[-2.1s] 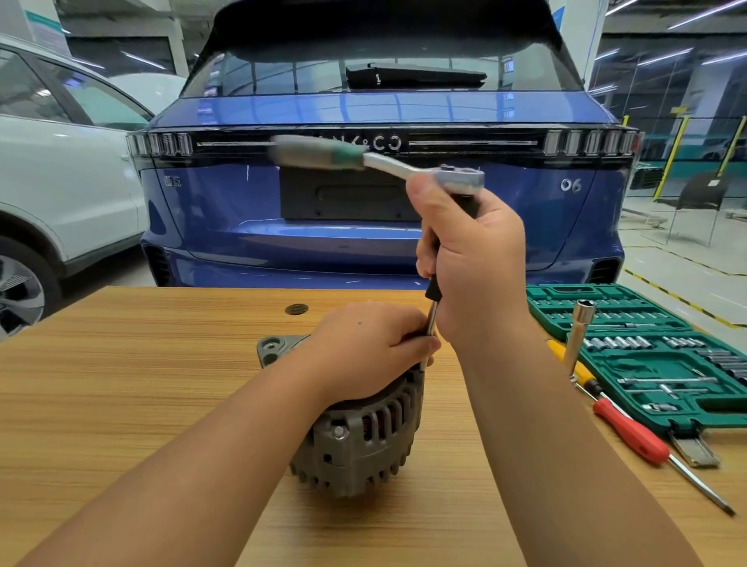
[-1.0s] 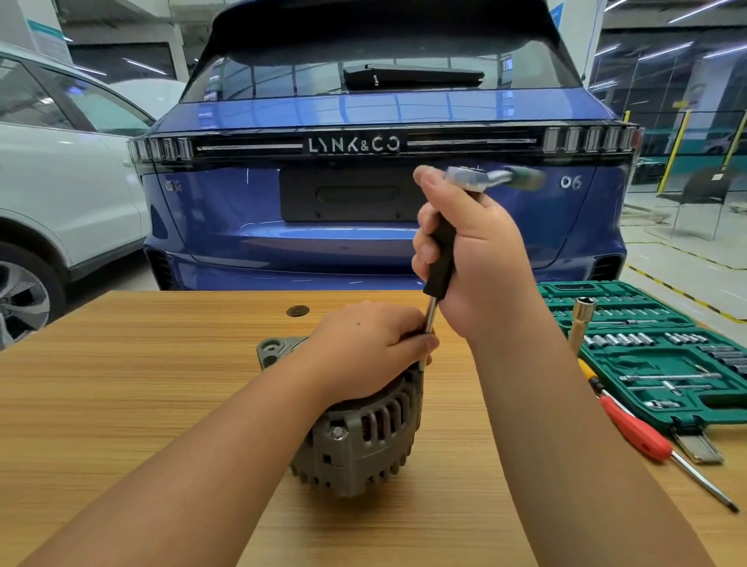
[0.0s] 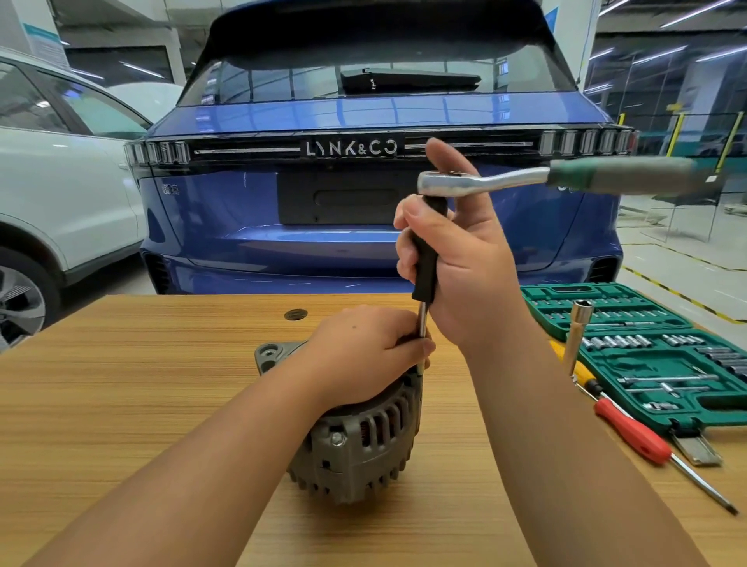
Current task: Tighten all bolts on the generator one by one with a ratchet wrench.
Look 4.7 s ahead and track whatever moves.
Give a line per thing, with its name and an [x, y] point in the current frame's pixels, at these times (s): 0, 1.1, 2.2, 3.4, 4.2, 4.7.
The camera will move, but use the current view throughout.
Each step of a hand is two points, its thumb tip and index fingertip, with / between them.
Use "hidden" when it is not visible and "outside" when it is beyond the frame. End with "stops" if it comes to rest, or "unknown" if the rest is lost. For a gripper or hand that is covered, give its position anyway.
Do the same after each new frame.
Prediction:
ratchet wrench with green-grey handle and black extension: [444, 184] [436, 187] [420, 188] [449, 183] [421, 186] [436, 188]
right hand: [403, 206]/[415, 149] [434, 199]/[411, 159] [436, 173]/[394, 169] [404, 190]/[401, 187] [425, 178]/[391, 193] [402, 210]/[411, 149]

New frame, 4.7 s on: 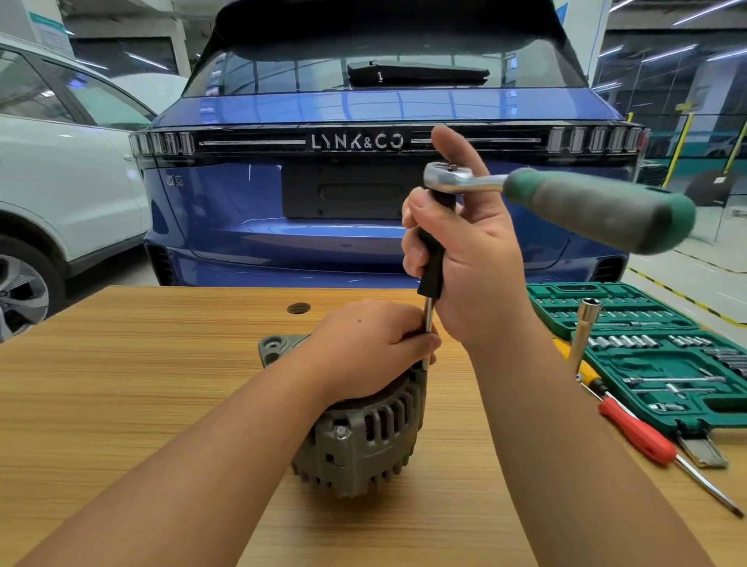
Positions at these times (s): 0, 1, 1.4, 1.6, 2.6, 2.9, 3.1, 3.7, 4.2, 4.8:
right hand: [412, 200]/[424, 138] [412, 195]/[425, 138] [455, 159]/[414, 170] [412, 175]/[412, 184] [419, 185]/[425, 158] [419, 195]/[432, 142] [492, 172]/[424, 150] [409, 196]/[426, 140] [434, 166]/[424, 185] [425, 201]/[420, 147]

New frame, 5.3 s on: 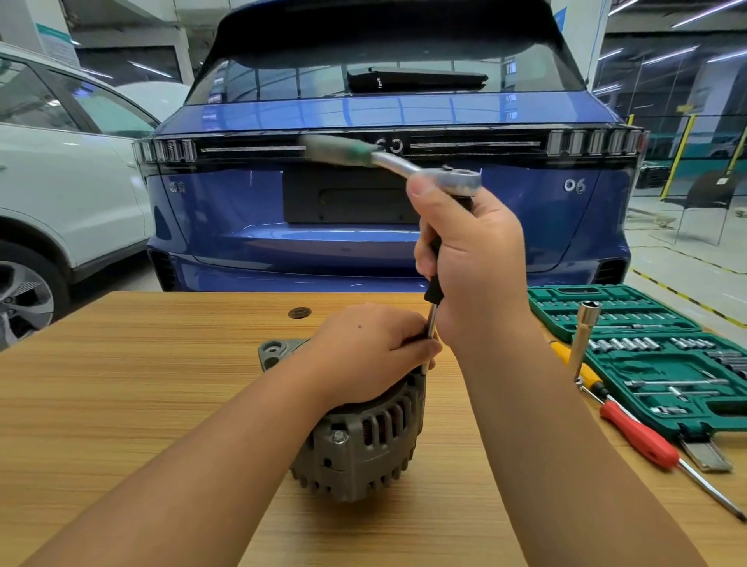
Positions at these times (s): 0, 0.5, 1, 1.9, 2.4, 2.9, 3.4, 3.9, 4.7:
ratchet wrench with green-grey handle and black extension: [453, 180] [424, 183] [462, 179] [458, 180] [437, 183] [455, 180] [428, 185] [449, 182] [462, 180]
right hand: [419, 180]/[416, 197] [407, 205]/[408, 152] [416, 184]/[418, 195] [416, 181]/[417, 205] [443, 198]/[418, 156] [413, 194]/[421, 155] [434, 179]/[409, 169] [405, 207]/[425, 155] [419, 198]/[425, 161]

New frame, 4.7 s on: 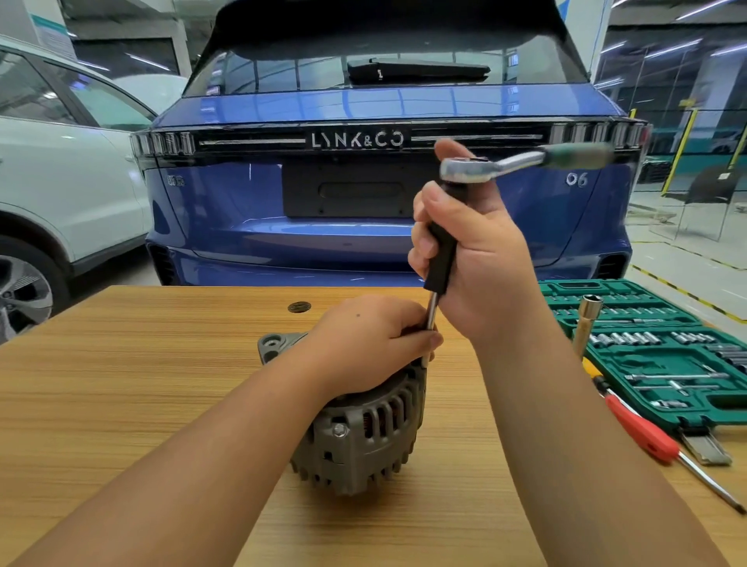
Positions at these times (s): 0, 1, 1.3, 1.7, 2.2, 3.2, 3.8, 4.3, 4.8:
ratchet wrench with green-grey handle and black extension: [466, 171] [462, 172] [446, 174] [469, 171] [430, 173] [449, 173] stops
right hand: [421, 189]/[427, 151] [417, 195]/[433, 141] [447, 192]/[420, 147] [424, 174]/[424, 192] [435, 190]/[412, 144] [462, 191]/[416, 157] [412, 196]/[419, 144] [479, 170]/[412, 157] [405, 195]/[417, 139]

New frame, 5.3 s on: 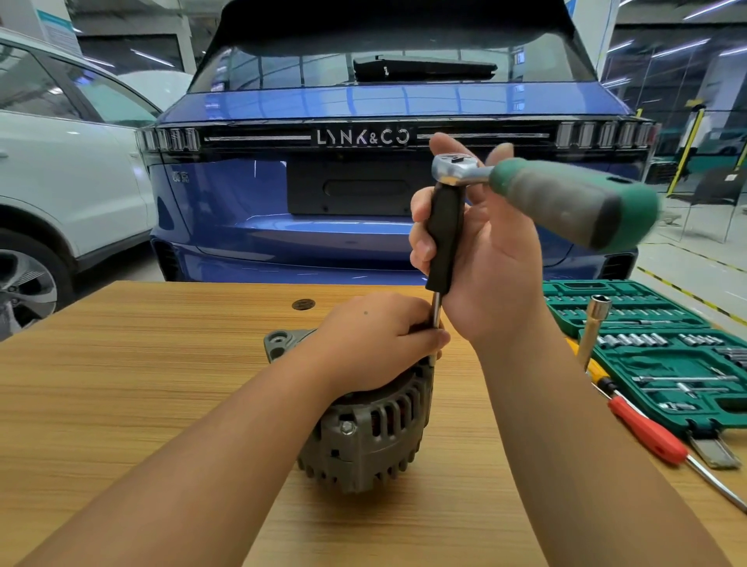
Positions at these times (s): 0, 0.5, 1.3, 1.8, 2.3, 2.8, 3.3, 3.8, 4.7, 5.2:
ratchet wrench with green-grey handle and black extension: [455, 170] [468, 166] [461, 170] [449, 170] [483, 169] [448, 168] [486, 167] [467, 170] [463, 170] [492, 168]
right hand: [484, 156]/[423, 155] [430, 195]/[429, 156] [465, 151]/[439, 188] [413, 186]/[429, 129] [440, 160]/[432, 181] [429, 192]/[443, 131] [436, 168]/[433, 171] [493, 171]/[435, 146] [480, 175]/[430, 140] [446, 167]/[440, 180]

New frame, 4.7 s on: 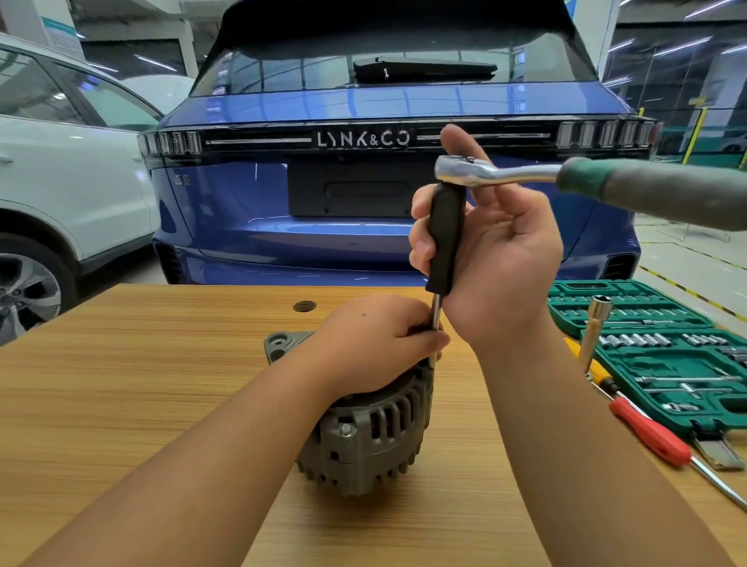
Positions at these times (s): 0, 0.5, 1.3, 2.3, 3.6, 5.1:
ratchet wrench with green-grey handle and black extension: [461, 171] [490, 169] [477, 170] [453, 172] [475, 168] [458, 172]
right hand: [478, 175]/[428, 141] [444, 167]/[439, 181] [436, 161]/[428, 176] [491, 150]/[420, 153] [438, 184]/[437, 155] [483, 160]/[426, 153]

